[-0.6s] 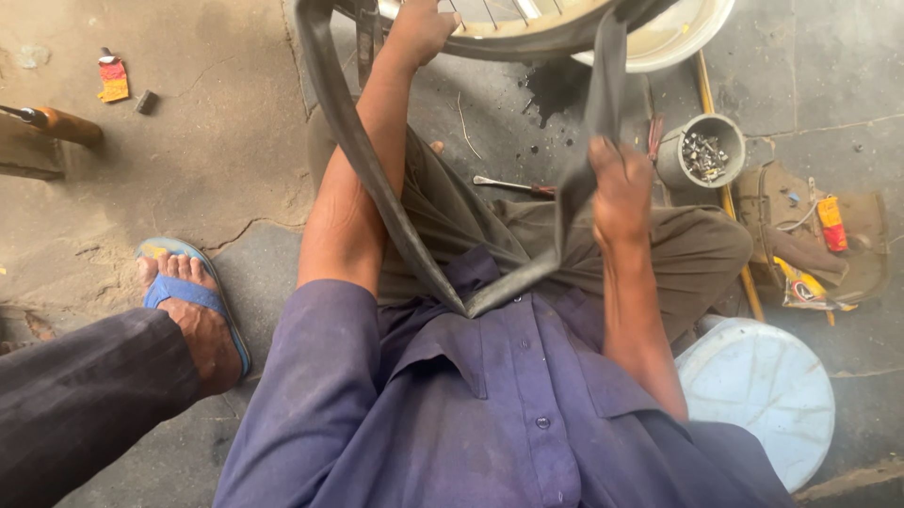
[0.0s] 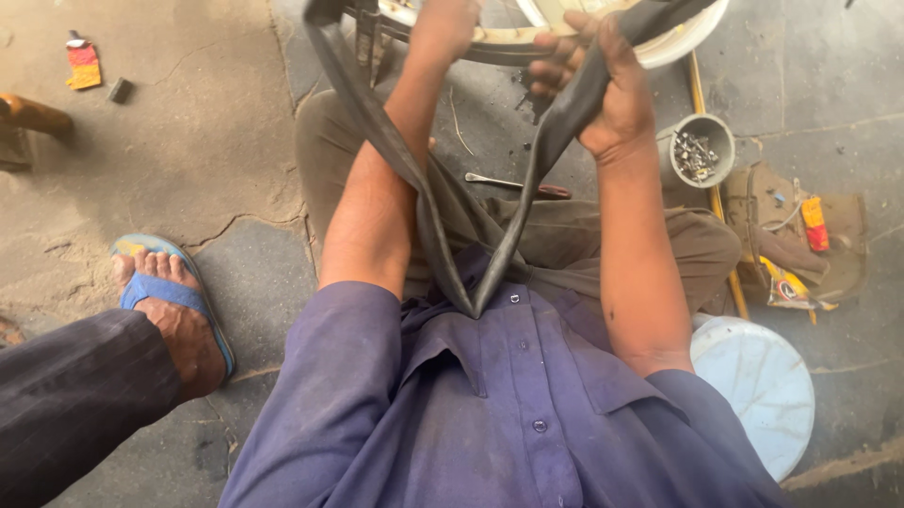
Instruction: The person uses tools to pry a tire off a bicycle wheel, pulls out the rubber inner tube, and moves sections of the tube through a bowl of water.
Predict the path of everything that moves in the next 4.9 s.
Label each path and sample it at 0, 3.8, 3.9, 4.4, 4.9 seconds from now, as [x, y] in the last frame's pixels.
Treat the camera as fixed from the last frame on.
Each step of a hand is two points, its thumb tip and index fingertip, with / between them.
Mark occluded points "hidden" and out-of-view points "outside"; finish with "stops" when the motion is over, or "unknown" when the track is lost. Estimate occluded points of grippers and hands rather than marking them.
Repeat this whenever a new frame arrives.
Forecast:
black rubber inner tube: [530, 190] [574, 216] stops
left hand: [473, 8]/[468, 17] [536, 29]/[527, 33] [534, 25]/[528, 31] [535, 9]/[521, 14] [538, 10]/[519, 17]
right hand: [604, 40]/[567, 32] [601, 147]/[591, 145] [602, 147]/[591, 145] [596, 145]/[582, 148] [594, 147]/[581, 148]

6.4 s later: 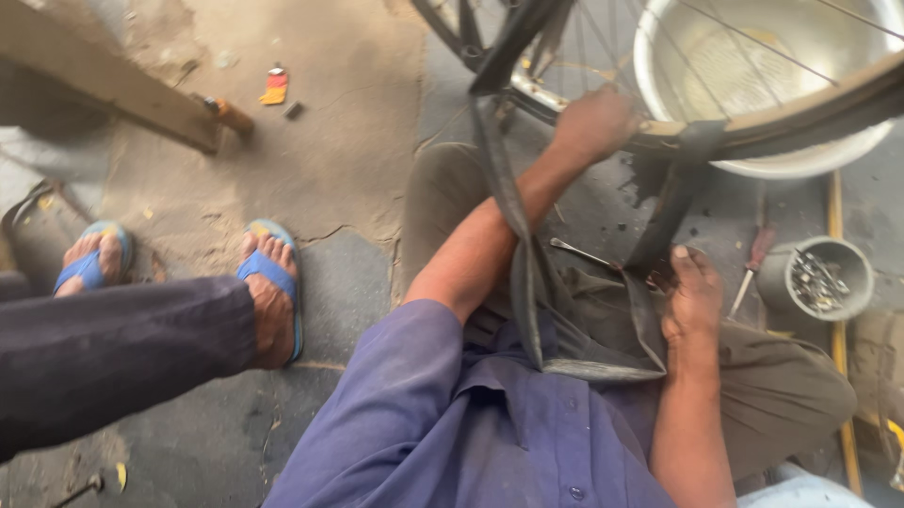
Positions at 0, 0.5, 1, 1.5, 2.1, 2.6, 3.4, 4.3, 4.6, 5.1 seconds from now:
black rubber inner tube: [643, 313] [643, 313] [643, 313] [643, 313] [643, 313] [643, 313] [643, 313] [664, 289] [674, 285] [709, 272]
left hand: [642, 117]/[630, 112] [631, 121]/[620, 115] [608, 118]/[616, 98] [608, 117]/[622, 104] [592, 105]/[591, 103] [611, 112]/[596, 103] [619, 101]/[609, 109] [605, 134]/[599, 127] [605, 135]/[603, 129] [634, 146]/[629, 143]
right hand: [679, 250]/[675, 247] [679, 249]/[670, 248] [686, 245]/[674, 244] [685, 243]/[673, 243] [688, 240]/[674, 242] [685, 241]/[671, 243] [684, 244]/[670, 245] [670, 180]/[692, 152] [662, 174]/[668, 160] [753, 136]/[752, 116]

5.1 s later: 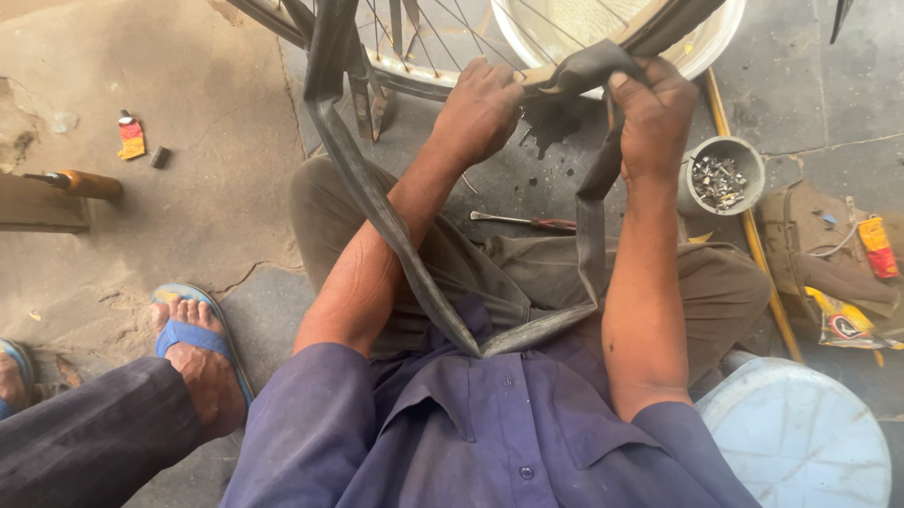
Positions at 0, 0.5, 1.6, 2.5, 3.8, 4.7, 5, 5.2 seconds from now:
black rubber inner tube: [590, 247] [587, 267] [533, 224] [535, 226] [528, 238] [491, 228] [508, 219] [492, 233]
left hand: [515, 107]/[509, 105] [530, 155]/[521, 153] [492, 62]/[510, 77] [527, 80]/[543, 111] [544, 103]/[530, 95] [493, 93]/[527, 125] [524, 111]/[533, 127] [480, 195]/[476, 197]
right hand: [618, 77]/[613, 56] [605, 192]/[608, 174] [502, 153]/[507, 150] [523, 187]/[535, 168] [538, 174]/[565, 149] [501, 268]/[491, 237] [518, 264]/[513, 242] [522, 263]/[520, 241]

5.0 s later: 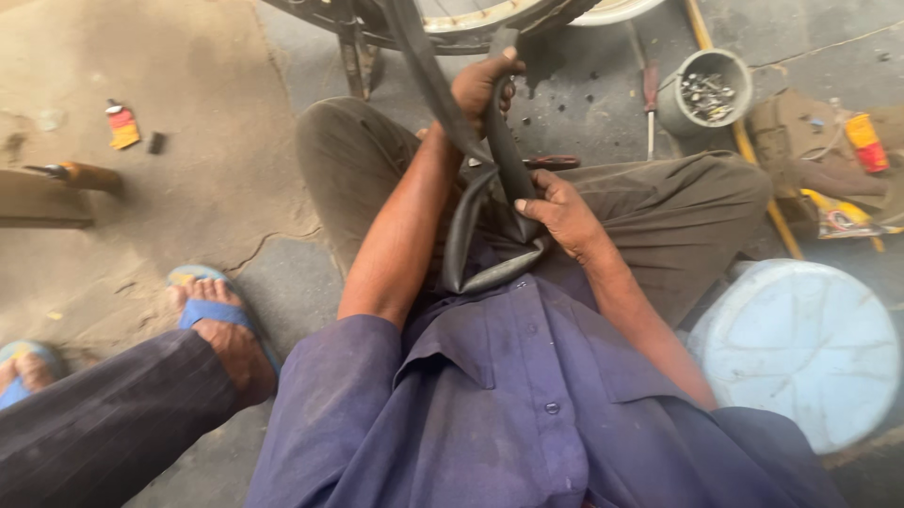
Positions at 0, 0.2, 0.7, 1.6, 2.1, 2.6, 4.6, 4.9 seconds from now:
black rubber inner tube: [506, 162] [491, 178] [490, 214] [533, 181] [550, 154] [561, 183] [520, 185] [556, 154]
left hand: [509, 53]/[520, 71] [475, 141]/[471, 146] [383, 186]/[419, 152] [483, 98]/[482, 85] [478, 99]/[484, 103] [442, 76]/[409, 44] unknown
right hand: [521, 205]/[513, 186] [525, 204]/[520, 184] [509, 266]/[490, 207] [866, 212]/[840, 189] [854, 266]/[831, 258] [835, 161]/[814, 163] [742, 49]/[751, 44] [607, 142]/[614, 135]

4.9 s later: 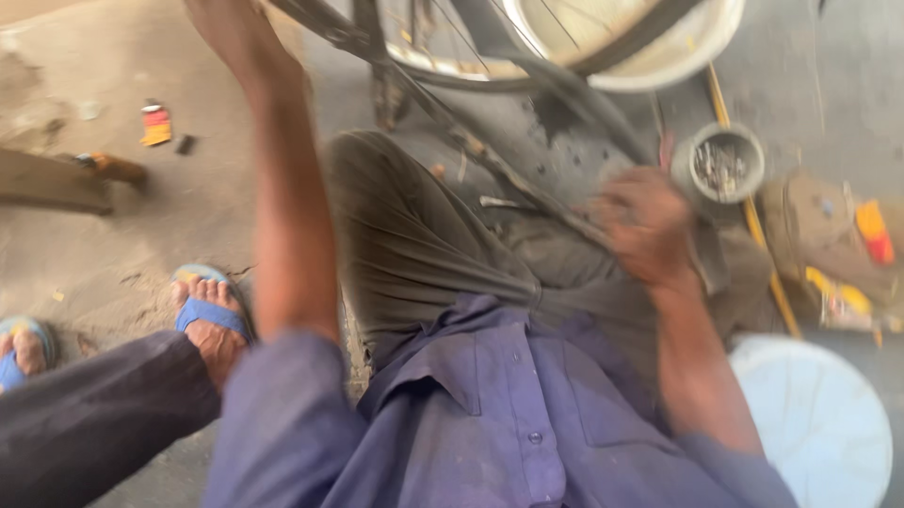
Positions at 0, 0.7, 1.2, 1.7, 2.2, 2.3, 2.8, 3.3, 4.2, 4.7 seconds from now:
black rubber inner tube: [551, 206] [532, 196] [516, 219] [514, 206] [518, 190] [518, 194] [520, 193] [518, 188] [515, 200] [524, 195]
left hand: outside [446, 134]/[449, 143] [474, 133]/[502, 121] [504, 129]/[512, 122] [519, 133]/[522, 135] [521, 133]/[524, 137] [526, 137]/[529, 147] [518, 138]/[527, 144] [516, 139]/[521, 129] [528, 135]/[534, 121]
right hand: [600, 201]/[607, 195] [587, 241]/[581, 220] [714, 186]/[714, 165] [617, 26]/[614, 13] [587, 40]/[599, 22] [588, 38]/[599, 24] [567, 60]/[571, 60] [585, 61]/[573, 48] [605, 104]/[615, 96] [543, 125]/[539, 121]

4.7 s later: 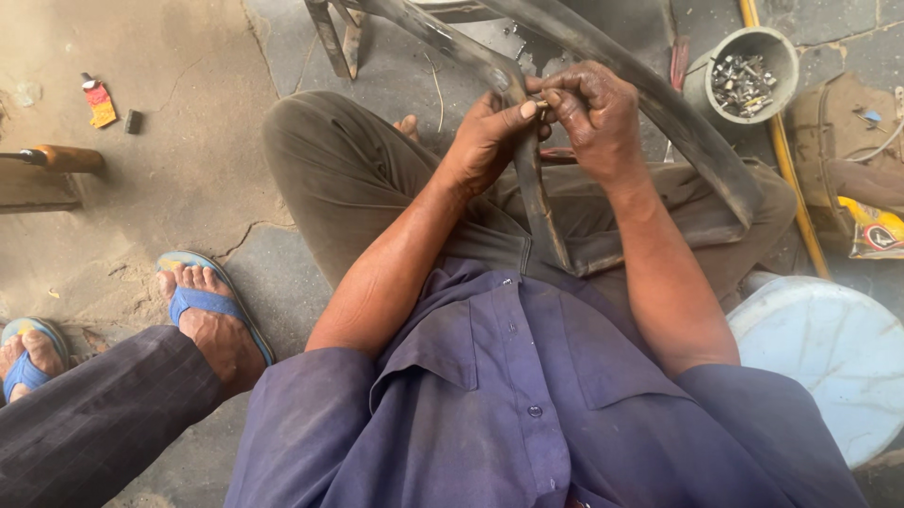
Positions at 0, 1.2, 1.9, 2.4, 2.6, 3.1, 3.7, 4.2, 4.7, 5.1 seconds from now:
left hand: [529, 104]/[539, 82] [519, 112]/[535, 79] [527, 125]/[541, 96] [529, 117]/[531, 90] [524, 111]/[523, 91] [519, 98]/[520, 96] [522, 105]/[507, 102] [528, 114]/[514, 106] stops
right hand: [546, 91]/[541, 86] [572, 92]/[562, 89] [550, 110]/[550, 114] [544, 106]/[553, 115] [599, 70]/[583, 78] [551, 102]/[546, 102] [554, 97]/[554, 87] [551, 114]/[565, 104] [545, 101]/[546, 128] [544, 105]/[544, 112]

